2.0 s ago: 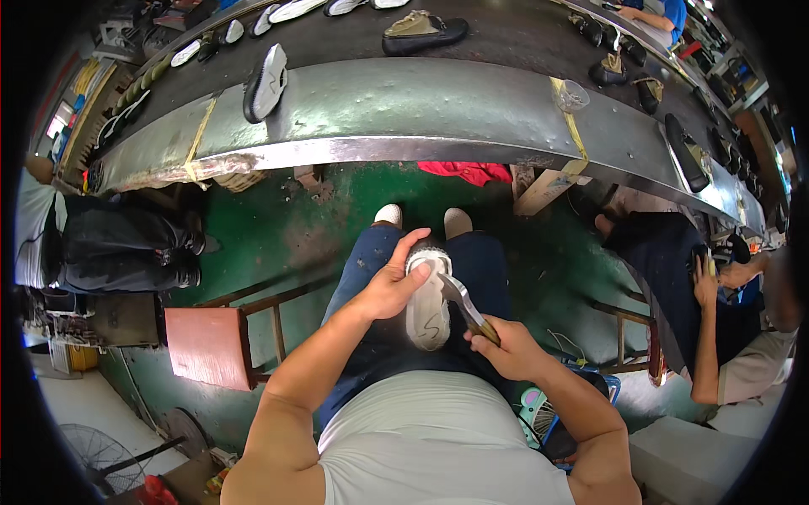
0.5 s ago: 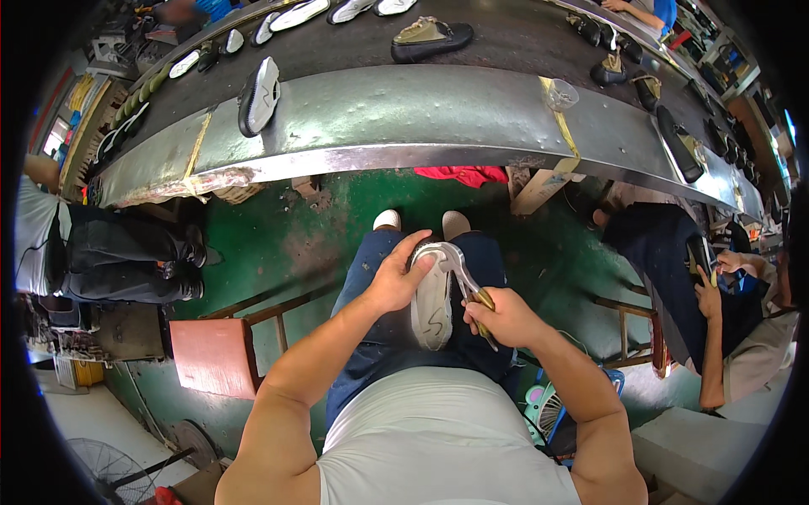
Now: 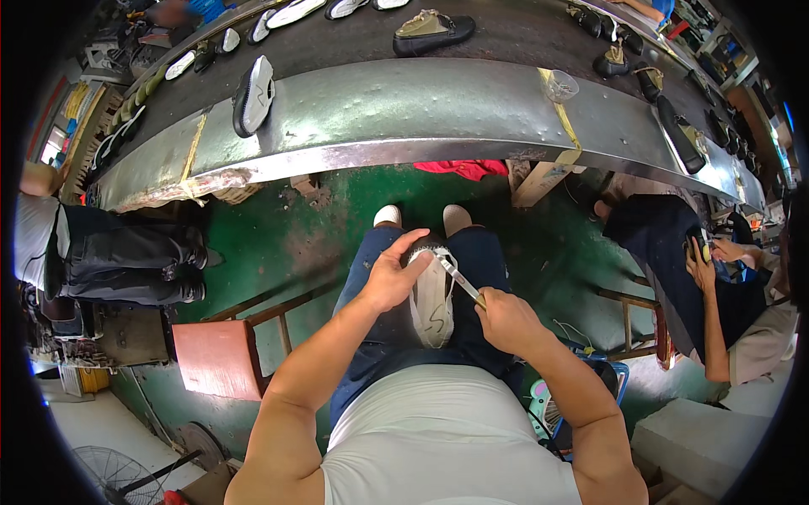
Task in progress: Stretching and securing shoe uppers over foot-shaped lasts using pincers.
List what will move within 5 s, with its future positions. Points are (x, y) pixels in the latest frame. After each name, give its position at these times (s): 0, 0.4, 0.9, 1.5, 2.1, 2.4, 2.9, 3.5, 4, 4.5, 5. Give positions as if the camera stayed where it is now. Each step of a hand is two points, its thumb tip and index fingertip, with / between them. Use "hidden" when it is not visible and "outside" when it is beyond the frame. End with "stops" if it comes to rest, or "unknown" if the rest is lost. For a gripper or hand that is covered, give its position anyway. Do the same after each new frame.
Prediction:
metal lasting pincers: (461, 280) (481, 251) (481, 258) (484, 313) (469, 309) (485, 290) (473, 269) (485, 289) (506, 290) (482, 302) (458, 297)
black shoe on a last, white insole: (431, 295) (436, 294) (449, 290) (460, 290) (455, 284) (464, 284) (460, 285) (453, 283) (454, 274) (457, 295) (445, 290)
left hand: (429, 257)/(429, 234) (436, 257)/(436, 231) (432, 289)/(443, 267) (446, 328)/(439, 282) (425, 275)/(430, 270) (449, 292)/(452, 263) (452, 303)/(458, 268) (444, 323)/(428, 266) (470, 225)/(456, 218) (439, 268)/(450, 266) (436, 269)/(436, 260)
right hand: (478, 309)/(483, 301) (478, 289)/(478, 295) (459, 288)/(479, 280) (502, 330)/(499, 305) (481, 332)/(483, 314) (497, 312)/(501, 301) (481, 286)/(491, 287) (488, 312)/(491, 316) (501, 320)/(498, 311) (498, 324)/(498, 304) (461, 321)/(470, 326)

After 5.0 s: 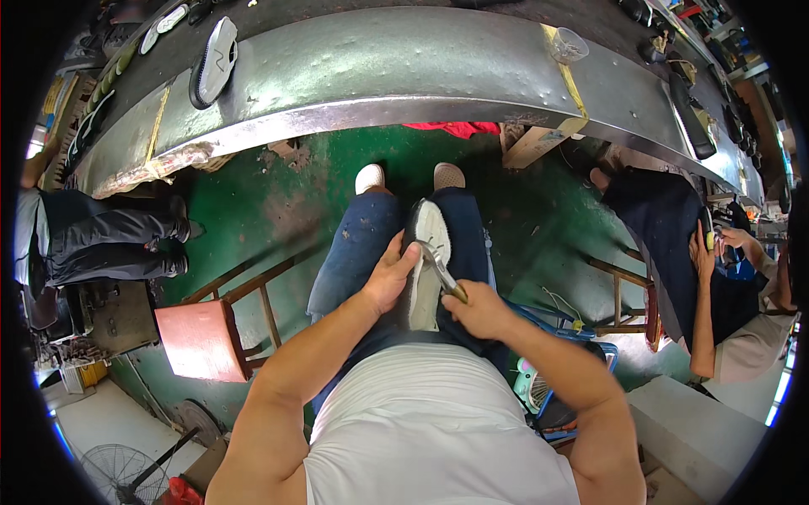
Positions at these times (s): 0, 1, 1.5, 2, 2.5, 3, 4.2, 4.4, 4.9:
metal lasting pincers: (441, 271) (480, 270) (470, 302) (459, 243) (483, 264) (480, 259) (457, 222) (455, 229) (459, 197)
black shoe on a last, white insole: (427, 263) (435, 266) (455, 269) (447, 272) (412, 111) outside outside stops
black shoe on a last, white insole: (214, 62) (214, 62) (214, 62) (214, 62) (214, 62) (214, 62) (417, 278) (420, 286) (436, 293)
left hand: (416, 241)/(417, 228) (445, 248)/(430, 231) (441, 282)/(416, 239) (437, 295)/(406, 244) (381, 161)/(363, 119) outside (422, 280)/(395, 203) (426, 269)/(419, 200) (446, 247)/(455, 217)
right hand: (444, 298)/(454, 301) (491, 298)/(504, 303) (484, 320)/(492, 329) (471, 264)/(480, 272) (493, 273)/(477, 290) (490, 267)/(474, 286) (428, 286)/(455, 246) (440, 281)/(455, 246) (471, 239)/(473, 210)

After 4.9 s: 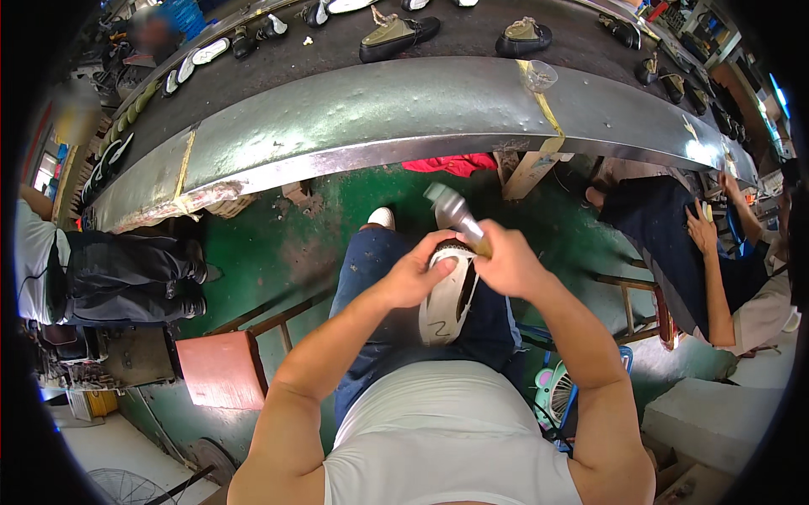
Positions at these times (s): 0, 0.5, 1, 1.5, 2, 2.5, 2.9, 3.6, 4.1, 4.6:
metal lasting pincers: (461, 220) (480, 285) (476, 277) (486, 283) (488, 275) (472, 276) (471, 285) (495, 262) (496, 289) (460, 310)
left hand: (453, 263)/(460, 238) (440, 247)/(442, 231) (449, 253)/(448, 230) (449, 254)/(448, 231) (458, 259)/(458, 231) (445, 256)/(447, 234) (444, 257)/(447, 235) (435, 282)/(438, 261) (441, 323)/(435, 273) (421, 282)/(435, 280)
right hand: (475, 256)/(474, 230) (480, 314)/(475, 313) (472, 299)/(462, 307) (488, 314)/(490, 314) (491, 292)/(478, 296) (474, 301)/(478, 299) (483, 309)/(489, 302) (474, 292)/(493, 292) (503, 322)/(503, 309) (482, 327)/(486, 315)

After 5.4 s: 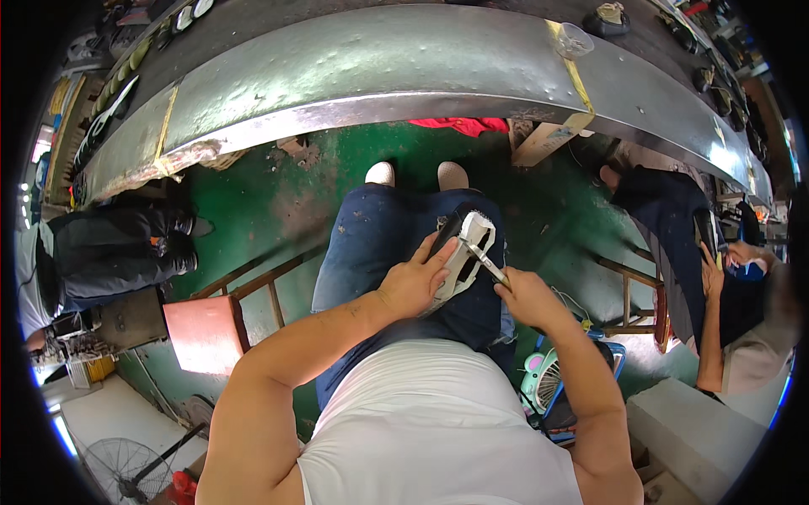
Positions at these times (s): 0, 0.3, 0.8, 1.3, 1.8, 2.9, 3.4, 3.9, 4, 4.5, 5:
metal lasting pincers: (487, 263) (495, 229) (472, 247) (500, 270) (497, 272) (458, 263) (501, 268) (478, 241) (493, 247) (477, 300) (500, 276)
black shoe on a last, white insole: (458, 259) (456, 256) (446, 259) (443, 235) (443, 263) (444, 258) (450, 262) (451, 265) (448, 265) (449, 266) (460, 265)
left hand: (443, 272)/(452, 238) (452, 273)/(463, 238) (433, 270)/(420, 246) (409, 271)/(403, 214) (447, 252)/(440, 230) (441, 234)/(438, 226) (458, 237)/(448, 230) (465, 249)/(447, 237) (462, 252)/(447, 240) (463, 248)/(450, 236) (455, 280)/(435, 232)
right hand: (497, 289)/(503, 282) (496, 254)/(499, 255) (477, 278)/(485, 275) (491, 301)/(491, 295) (504, 301)/(500, 288) (457, 291)/(466, 295) (504, 291)/(497, 300) (487, 253)/(498, 261) (494, 264)/(504, 273) (490, 317)/(497, 308) (509, 306)/(517, 326)

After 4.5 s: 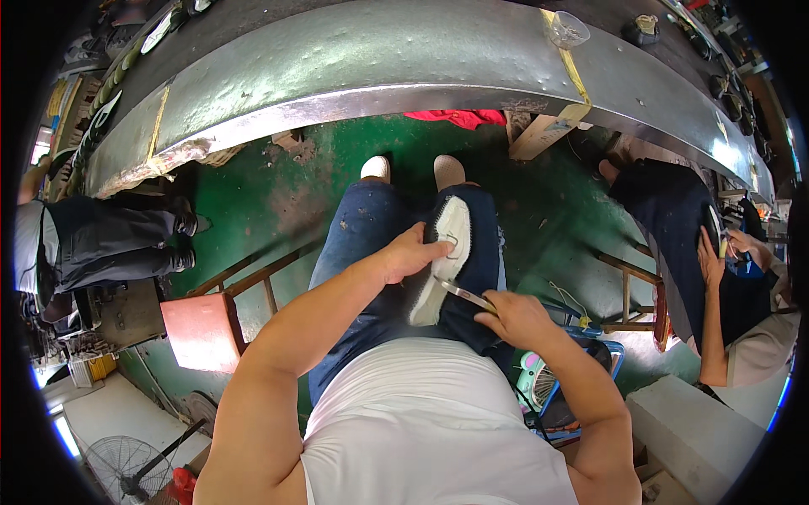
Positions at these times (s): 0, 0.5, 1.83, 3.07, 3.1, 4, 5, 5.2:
metal lasting pincers: (468, 295) (492, 270) (523, 255) (515, 79) (514, 78) (526, 101) (509, 104) (511, 101)
black shoe on a last, white insole: (439, 260) (451, 259) (419, 194) outside outside outside stops
left hand: (453, 242)/(442, 229) (446, 275)/(425, 225) (378, 169)/(427, 180) outside outside outside outside outside
right hand: (481, 313)/(489, 304) (501, 301)/(509, 322) (516, 288)/(530, 279) (536, 101)/(547, 75) (536, 96)/(548, 70) (551, 109)/(554, 79) (537, 108)/(540, 83) (536, 105)/(540, 78)

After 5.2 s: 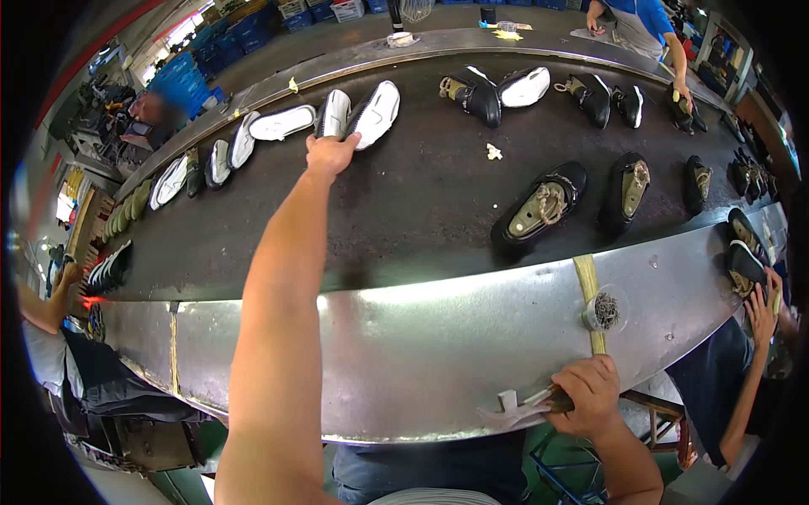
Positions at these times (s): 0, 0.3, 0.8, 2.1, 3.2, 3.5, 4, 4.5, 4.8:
metal lasting pincers: (526, 408) (525, 399) (507, 399) outside (469, 494) (457, 477) outside stops
black shoe on a last, white insole: (332, 117) (333, 137) (240, 323) (446, 493) (446, 481) (445, 474) (444, 488) (459, 494) (460, 499)
black shoe on a last, white insole: (373, 115) (370, 137) (282, 373) (242, 381) stops
left hand: (357, 138)/(337, 144) (348, 160)/(326, 163) (242, 404)/(232, 391) (436, 494)/(438, 466) (437, 477)/(436, 446) (431, 462)/(433, 441) outside (435, 502)/(456, 483) (435, 497)/(461, 494)
right hand: (551, 397)/(559, 380) (545, 394)/(557, 373) (526, 392)/(542, 375) outside outside/(472, 504) (466, 490)/(476, 485) outside (470, 482)/(453, 488) (475, 489)/(460, 499)

